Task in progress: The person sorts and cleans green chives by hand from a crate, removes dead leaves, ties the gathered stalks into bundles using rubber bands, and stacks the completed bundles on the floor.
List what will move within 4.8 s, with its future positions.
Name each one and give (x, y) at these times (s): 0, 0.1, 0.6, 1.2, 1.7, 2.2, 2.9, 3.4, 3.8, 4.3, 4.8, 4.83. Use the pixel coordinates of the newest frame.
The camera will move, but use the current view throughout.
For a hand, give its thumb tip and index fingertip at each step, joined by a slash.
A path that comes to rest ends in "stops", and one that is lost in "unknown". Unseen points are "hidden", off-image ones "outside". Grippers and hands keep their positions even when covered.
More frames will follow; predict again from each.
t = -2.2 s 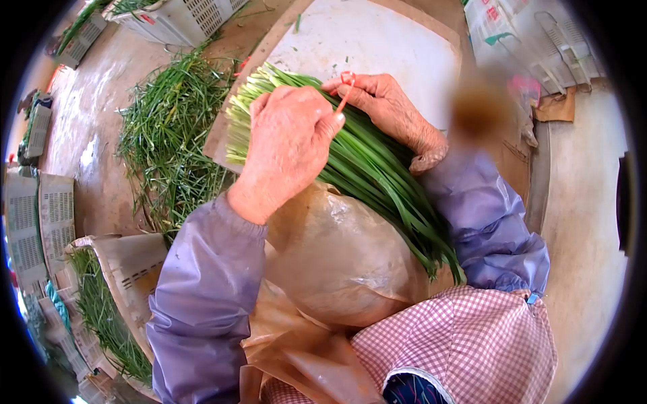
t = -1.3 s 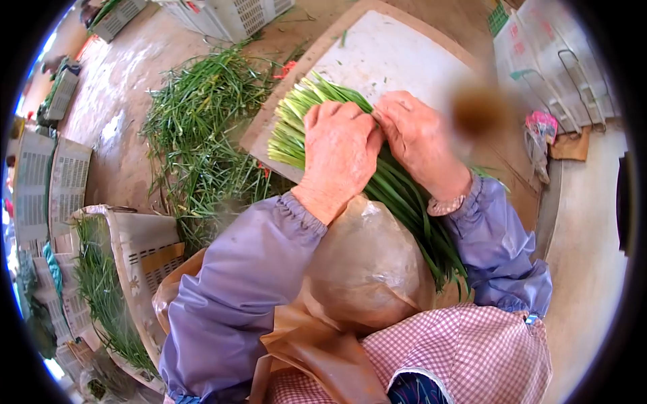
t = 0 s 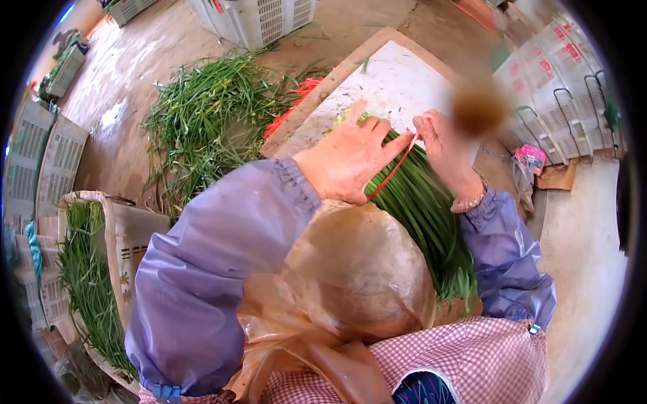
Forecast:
bundle of green chives: (409, 192) (413, 193) (426, 150) (433, 142) (444, 152) (471, 132) (453, 137) (419, 163) (409, 154) (436, 163) (429, 163) (431, 162)
red tie band: (395, 168) (399, 164) (405, 156) (420, 176) hidden hidden hidden hidden hidden (397, 205) (385, 199) (389, 202)
left hand: (375, 193)/(410, 134) (371, 192)/(402, 133) (386, 161)/(384, 111) (400, 161)/(406, 111) (399, 179)/(407, 129) (424, 184)/(435, 104) (394, 169)/(413, 98) (394, 170)/(402, 136) (369, 171)/(386, 120) (381, 167)/(405, 130) (364, 174)/(397, 125) (366, 173)/(398, 128)
right hand: (416, 120)/(421, 129) (417, 111)/(423, 119) (423, 211)/(421, 232) (464, 193)/(451, 209) (416, 199)/(416, 200) (441, 163)/(442, 155) (389, 166)/(392, 176) (406, 209)/(407, 207) (418, 199)/(413, 210) (418, 175)/(409, 198) (395, 219)/(388, 236) (401, 226)/(393, 241)

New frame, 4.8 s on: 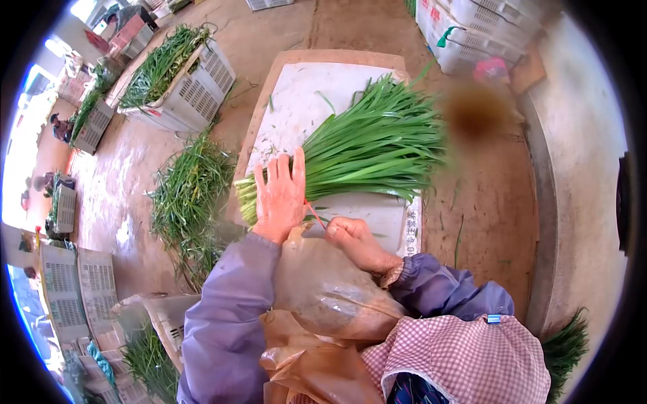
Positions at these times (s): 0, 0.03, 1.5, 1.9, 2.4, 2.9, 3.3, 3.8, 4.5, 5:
bundle of green chives: (349, 157) (349, 155) (351, 162) (353, 161) (353, 160) (354, 159) (353, 159) (353, 162) (297, 156) (169, 321)
red tie band: (314, 213) (317, 214) (324, 223) (324, 223) (324, 222) (324, 221) (330, 222) (330, 223) hidden hidden
left hand: (302, 198)/(295, 148) (302, 196)/(297, 150) (296, 206)/(299, 160) (297, 206)/(298, 160) unknown
right hand: (331, 225)/(334, 241) (337, 228)/(339, 244) (403, 144)/(405, 136) (415, 127)/(415, 130) (414, 153)/(409, 152) (417, 133)/(413, 136) (408, 132)/(409, 139) (408, 157)/(406, 159) (460, 139)/(445, 158) (208, 364)/(180, 362)

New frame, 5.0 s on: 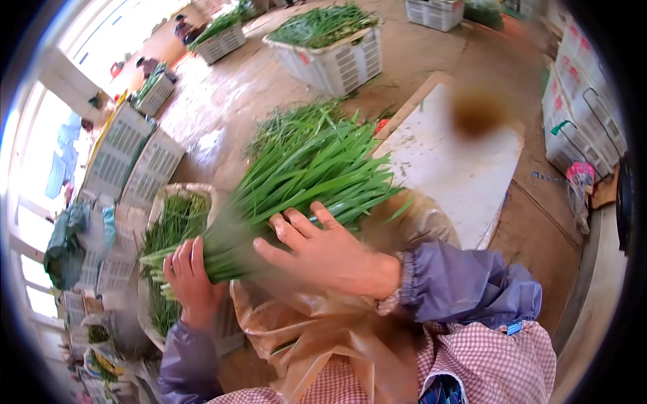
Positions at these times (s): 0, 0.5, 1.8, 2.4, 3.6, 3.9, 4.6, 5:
bundle of green chives: (278, 202) (243, 275) (253, 277) (253, 278) (277, 289) (284, 291) (292, 294) (293, 300)
left hand: (222, 269)/(199, 238) (236, 351)/(194, 305) (256, 342)/(213, 302) (257, 352)/(214, 305) (268, 352)/(247, 332) (272, 354)/(245, 337) (264, 349)/(258, 342) (269, 350)/(266, 343)
right hand: (297, 256)/(271, 238) (287, 277)/(254, 276) (297, 195)/(292, 190) (288, 269)/(284, 263) (299, 287)/(312, 284) (366, 203)/(365, 209) (316, 155)/(322, 162) (281, 210)/(304, 209)

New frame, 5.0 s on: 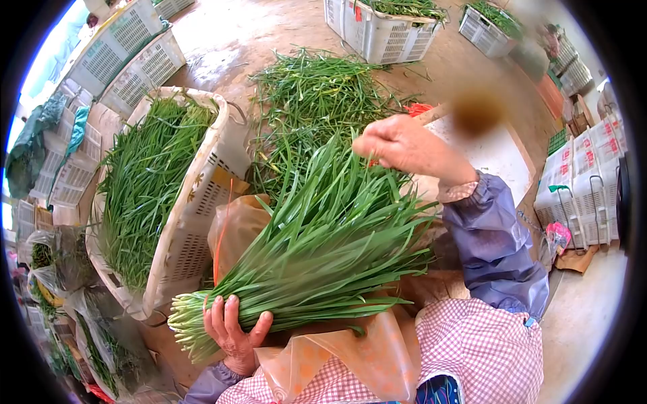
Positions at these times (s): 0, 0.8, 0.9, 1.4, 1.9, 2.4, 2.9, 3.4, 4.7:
bundle of green chives: (308, 258) (301, 269) (304, 264) (306, 260) (280, 215) (269, 196) (259, 200) (261, 198) (249, 205)
left hand: (261, 315)/(267, 308) (265, 321)/(274, 313) (265, 321)/(272, 313) (258, 316)/(264, 311) (245, 307)/(195, 248) (230, 300)/(197, 230) (227, 303)/(199, 230) (229, 301)/(200, 233) (208, 216)/(210, 200)
right hand: (358, 145)/(373, 155) (321, 197)/(329, 192) (337, 151)/(345, 155) (347, 184)/(359, 181) (377, 193)/(366, 184) (411, 135)/(406, 133) (318, 157)/(328, 153) (368, 195)/(374, 193) (357, 200)/(349, 192)

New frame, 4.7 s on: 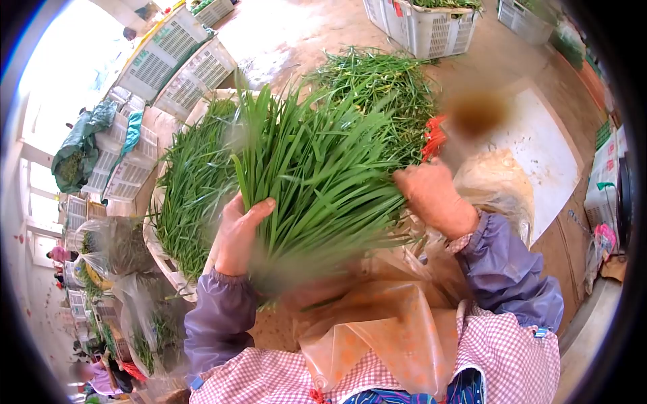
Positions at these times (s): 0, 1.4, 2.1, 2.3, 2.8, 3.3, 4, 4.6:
bundle of green chives: (308, 192) (170, 284) outside outside outside outside outside outside
left hand: (270, 202)/(272, 187) (218, 310)/(196, 297) outside outside outside outside outside outside
right hand: (410, 190)/(403, 182) (194, 311)/(182, 294) outside outside (217, 352)/(212, 345) (244, 236)/(232, 236) (300, 214)/(292, 210) (326, 205)/(321, 204)

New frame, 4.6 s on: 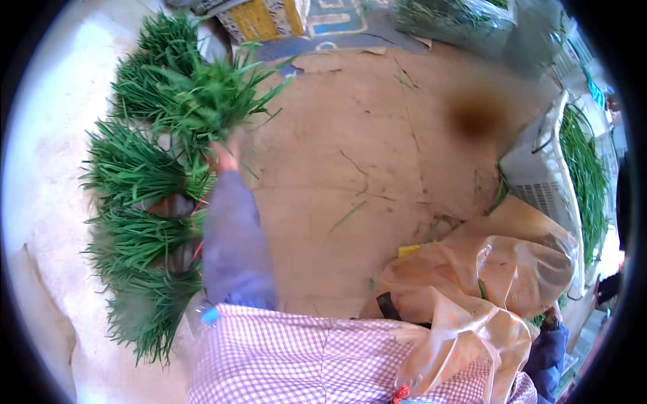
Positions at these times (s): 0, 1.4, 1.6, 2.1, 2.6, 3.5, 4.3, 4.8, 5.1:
bundle of green chives: (212, 106) (291, 142) (309, 142) (282, 78) (303, 62) (168, 128) (168, 116) stops
red tie band: hidden hidden hidden hidden (325, 155) (207, 144) (210, 138) stops
left hand: (234, 136)/(203, 139) (270, 161)/(285, 130) (303, 164)/(310, 120) (275, 80)/(261, 58) (306, 46)/(290, 37) (153, 128)/(142, 131) (141, 127)/(125, 133) (126, 142)/(98, 141) (213, 160)/(199, 161)
right hand: (537, 299)/(537, 293) (514, 236)/(510, 230) (492, 232)/(490, 225) (464, 177)/(460, 176) (325, 123)/(327, 88) (206, 97)/(200, 67) (383, 145)/(379, 141) (387, 154)/(387, 157) (400, 160)/(400, 160)

